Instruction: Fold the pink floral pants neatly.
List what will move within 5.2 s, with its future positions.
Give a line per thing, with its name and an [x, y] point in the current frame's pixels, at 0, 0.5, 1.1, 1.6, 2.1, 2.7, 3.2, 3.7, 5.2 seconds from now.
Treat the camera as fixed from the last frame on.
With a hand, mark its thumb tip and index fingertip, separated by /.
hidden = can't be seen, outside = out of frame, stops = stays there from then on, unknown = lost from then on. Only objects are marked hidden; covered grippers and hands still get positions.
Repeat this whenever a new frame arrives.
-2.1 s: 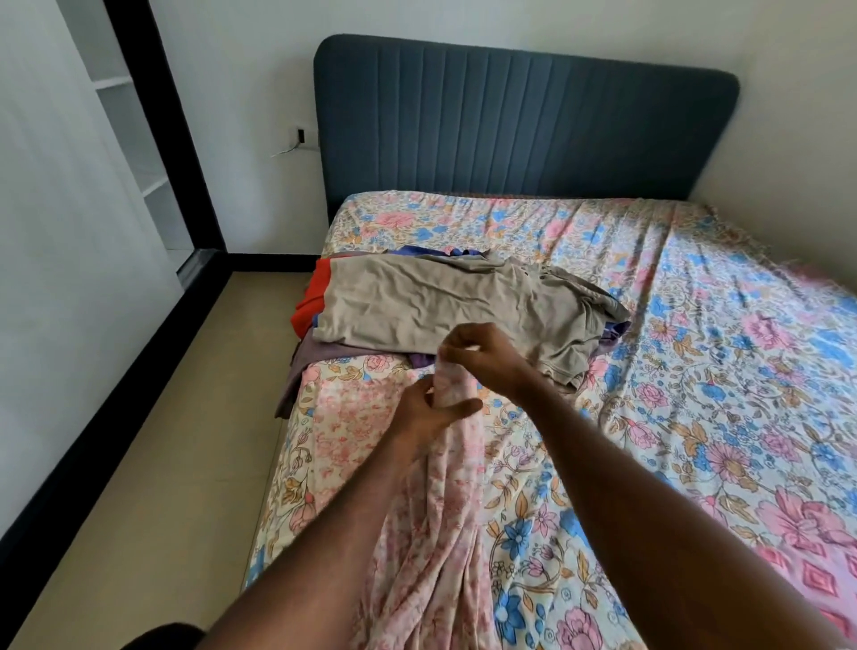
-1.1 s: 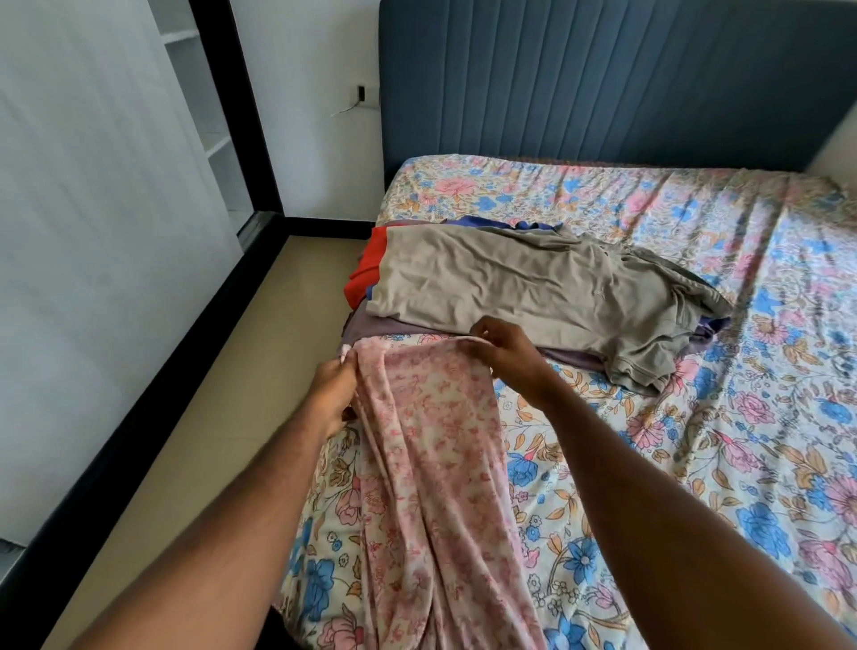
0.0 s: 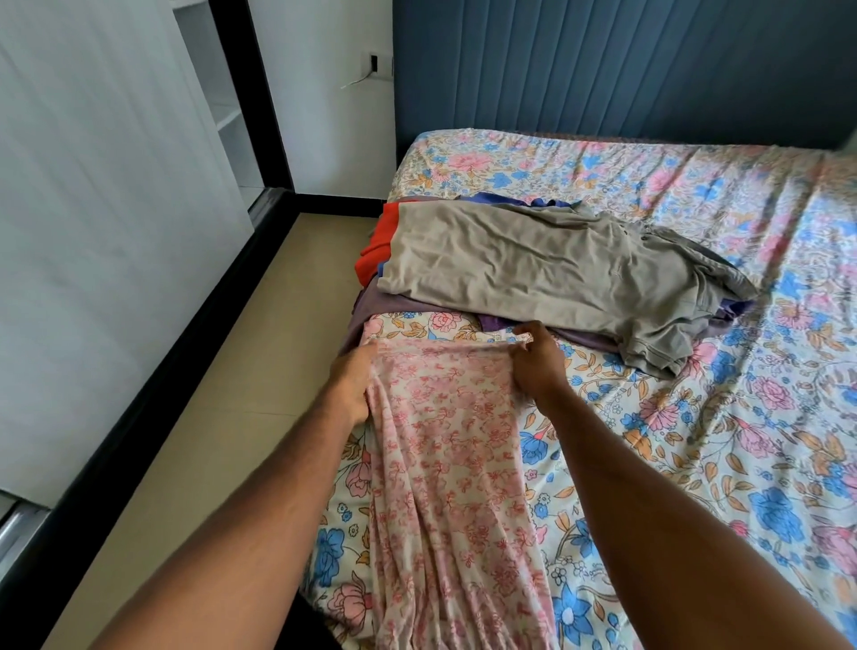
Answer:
pink floral pants: [453, 489] [455, 498] [452, 509] [452, 542] [454, 563] [451, 537] [450, 537] [445, 540] [444, 491]
left hand: [384, 351]/[394, 358] [404, 423]/[378, 439] [384, 527]/[394, 534] [407, 630]/[404, 609] outside outside/[435, 625] outside/[436, 626] [391, 571]/[372, 538] [392, 602]/[397, 536]
right hand: [520, 345]/[513, 330] [496, 389]/[533, 365] [525, 526]/[546, 491] outside outside outside/[490, 647] outside [510, 570]/[542, 520] [528, 595]/[523, 538]

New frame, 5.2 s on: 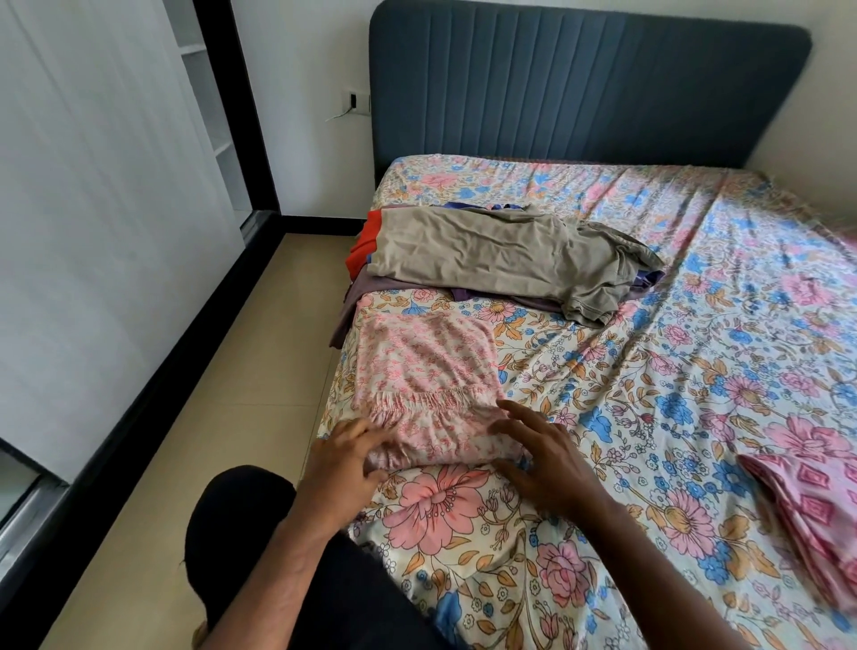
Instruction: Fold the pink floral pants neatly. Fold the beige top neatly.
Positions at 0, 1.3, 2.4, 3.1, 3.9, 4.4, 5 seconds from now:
pink floral pants: [428, 394] [432, 406] [428, 399] [662, 395] [854, 549] outside outside
left hand: [393, 476]/[394, 430] [382, 385]/[377, 389] [397, 370]/[366, 394] [638, 376]/[600, 356] [795, 479]/[767, 466] [608, 305]/[601, 309] [539, 294]/[533, 298]
right hand: [493, 461]/[488, 424] [479, 392]/[492, 364] [475, 366]/[485, 389] [750, 352]/[769, 369] outside [655, 332]/[663, 326] [587, 284]/[592, 289]

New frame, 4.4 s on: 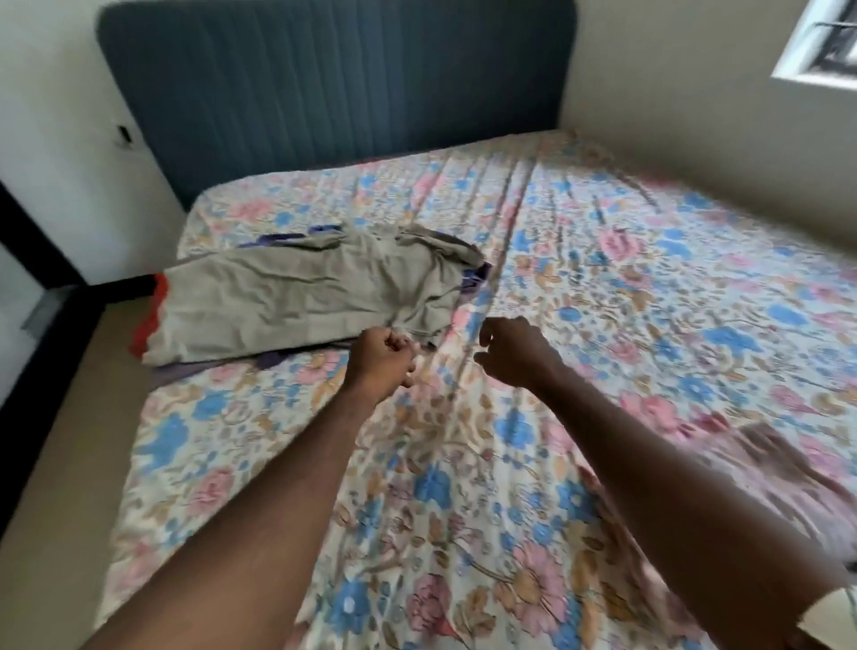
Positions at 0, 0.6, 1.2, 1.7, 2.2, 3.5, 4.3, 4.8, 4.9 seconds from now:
beige short-sleeved top: [319, 292] [322, 293] [308, 313] [314, 422] [306, 566] [312, 548] [307, 606] [281, 619] [278, 621]
left hand: [413, 345]/[404, 354] [348, 343]/[342, 351] [324, 330]/[335, 362] [236, 524]/[219, 513] [234, 639]/[171, 622] [300, 582]/[281, 538] outside [416, 649]/[404, 604] [404, 633]/[386, 587]
right hand: [477, 354]/[486, 343] [409, 310]/[416, 313] [389, 402]/[415, 404] [457, 544]/[469, 553] [438, 631]/[444, 634] [438, 469]/[448, 452] [449, 513]/[460, 512] [455, 594]/[442, 564] [459, 575]/[441, 550]

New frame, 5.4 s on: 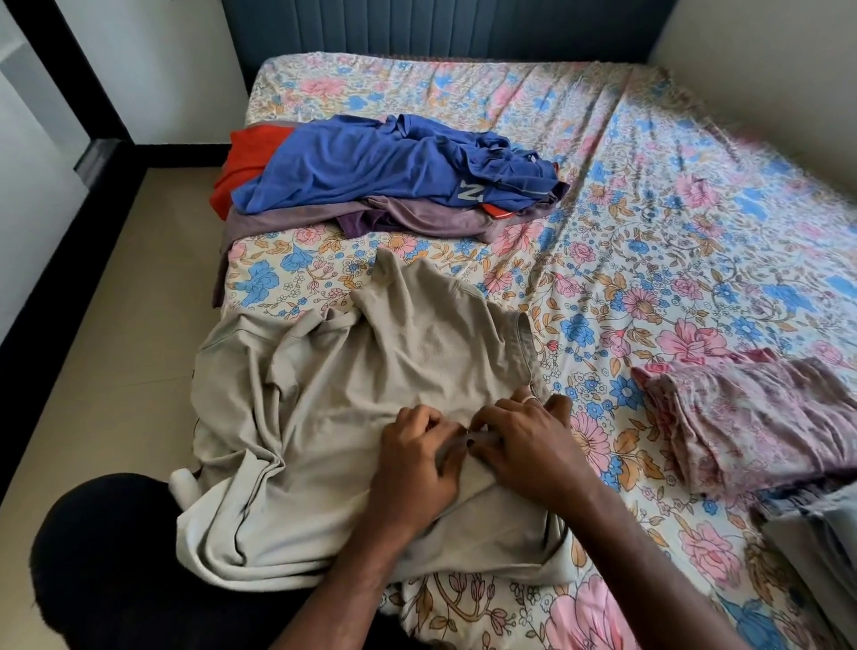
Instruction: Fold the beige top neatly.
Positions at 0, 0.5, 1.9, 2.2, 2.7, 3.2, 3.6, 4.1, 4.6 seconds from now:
left hand: [462, 448]/[461, 431] [463, 430]/[455, 432] [465, 441]/[467, 415] [475, 444]/[474, 431] [496, 438]/[491, 417] [494, 433]/[492, 425] [493, 428]/[486, 422] [491, 415]/[483, 420] [488, 419]/[480, 423]
right hand: [469, 437]/[470, 425] [471, 424]/[472, 419] [503, 427]/[512, 407] [488, 441]/[490, 431] [516, 388]/[518, 384] [517, 366]/[519, 362] [491, 419]/[503, 404] [505, 417]/[511, 411] [504, 416]/[502, 406]

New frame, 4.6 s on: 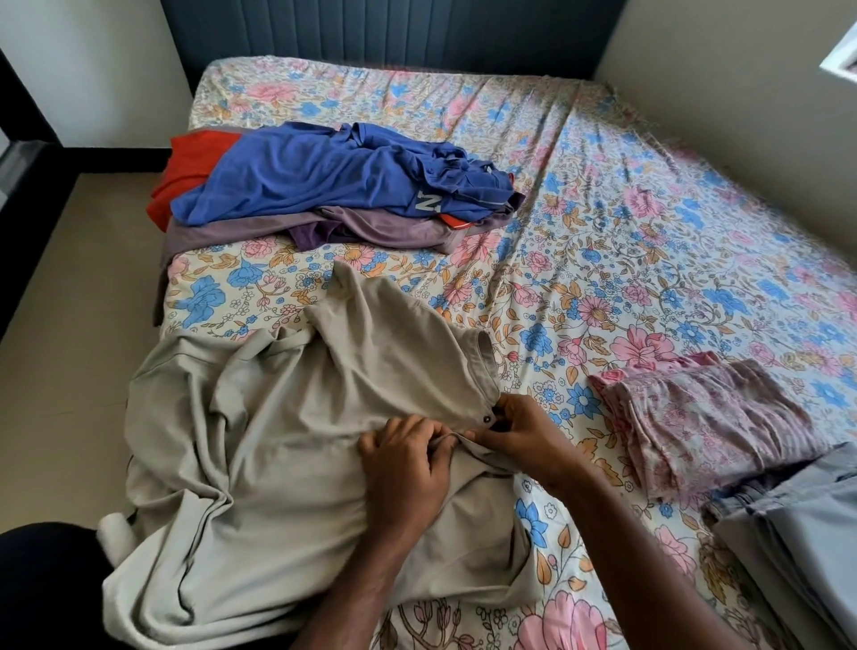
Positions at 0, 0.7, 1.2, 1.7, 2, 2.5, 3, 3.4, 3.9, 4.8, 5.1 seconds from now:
beige short-sleeved top: [319, 456] [317, 458] [321, 454] [321, 452] [320, 453] [321, 454] [321, 455] [320, 455] [314, 464] [255, 346] [240, 122]
left hand: [450, 437]/[443, 441] [452, 444]/[442, 444] [497, 433]/[481, 422] [485, 431]/[479, 430] [478, 428]/[470, 434] [479, 428]/[469, 436] [478, 425]/[468, 434] [477, 421]/[466, 429] [489, 480]/[462, 451] [178, 268]/[188, 202] outside
right hand: [466, 433]/[464, 423] [473, 432]/[479, 430] [484, 411]/[493, 428] [493, 427]/[492, 436] [489, 428]/[492, 443] [486, 431]/[487, 443] [486, 433]/[490, 445] [493, 420]/[483, 441] [468, 428]/[458, 407] [391, 189]/[410, 194] outside

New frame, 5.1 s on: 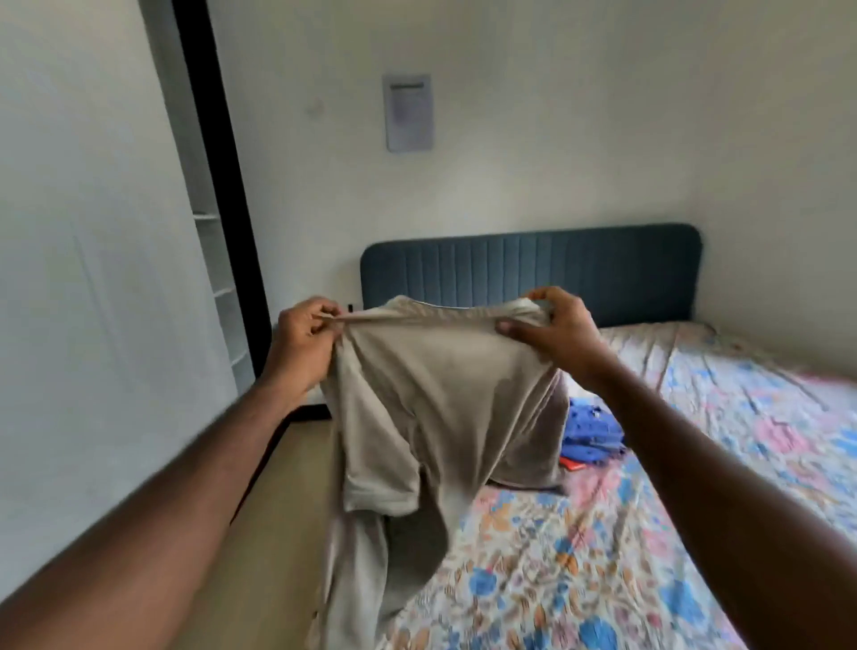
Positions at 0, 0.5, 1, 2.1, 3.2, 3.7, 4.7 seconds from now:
beige short-sleeved top: [428, 436] [438, 405] [471, 416] [470, 408] [521, 509] [508, 532] [506, 573]
left hand: [340, 329]/[348, 322] [362, 272]/[350, 271] [371, 312]/[362, 272] [341, 228]/[331, 242] [365, 354]/[361, 372] [401, 433]/[400, 440] [393, 479]/[396, 477]
right hand: [494, 329]/[515, 313] [516, 233]/[516, 257] [572, 189]/[546, 219] [632, 194]/[625, 216] [642, 336]/[653, 357] [587, 425]/[591, 431] [618, 475]/[630, 489]

